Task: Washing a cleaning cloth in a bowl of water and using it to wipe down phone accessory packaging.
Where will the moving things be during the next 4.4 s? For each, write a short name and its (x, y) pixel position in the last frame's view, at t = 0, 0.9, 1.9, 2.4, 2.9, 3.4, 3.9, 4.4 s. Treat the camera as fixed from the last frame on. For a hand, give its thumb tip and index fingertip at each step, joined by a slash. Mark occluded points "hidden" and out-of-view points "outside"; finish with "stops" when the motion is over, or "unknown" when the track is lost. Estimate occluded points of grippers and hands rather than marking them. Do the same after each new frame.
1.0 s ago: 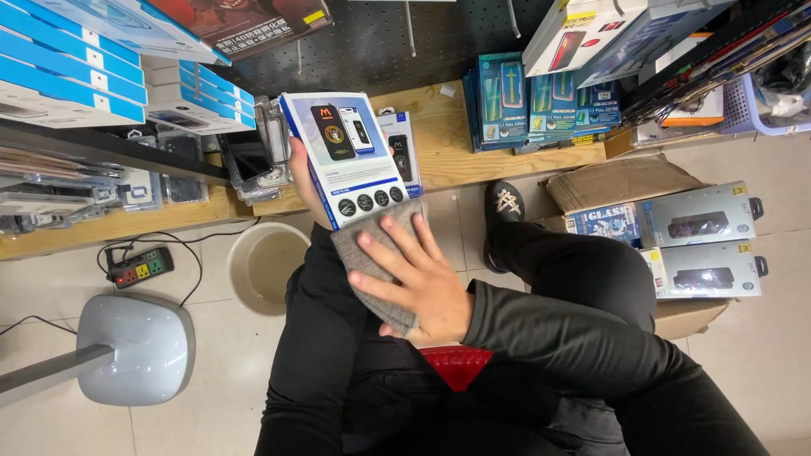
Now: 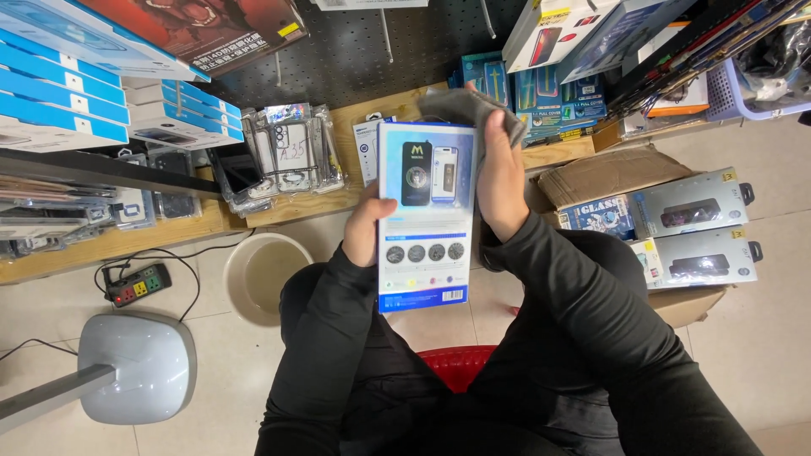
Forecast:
blue and white tempered glass box: (424, 213) (386, 177) (429, 207) (375, 172) (443, 229) (375, 163) (414, 213) (432, 198)
gray cleaning cloth: (479, 114) (441, 168) (492, 137) (367, 235) (471, 113) (384, 267) (456, 129) (485, 114)
left hand: (396, 200)/(414, 168) (338, 161)/(340, 119) (377, 183)/(423, 160) (318, 169)/(397, 130) (433, 203)/(448, 147) (351, 148)/(350, 127) (418, 179)/(387, 121) (400, 181)/(416, 159)
right hand: (493, 116)/(475, 87) (460, 201)/(420, 145) (521, 151)/(492, 98) (364, 298)/(340, 242) (485, 141)/(477, 80) (417, 326)/(371, 271) (477, 166)/(447, 110) (504, 126)/(500, 105)

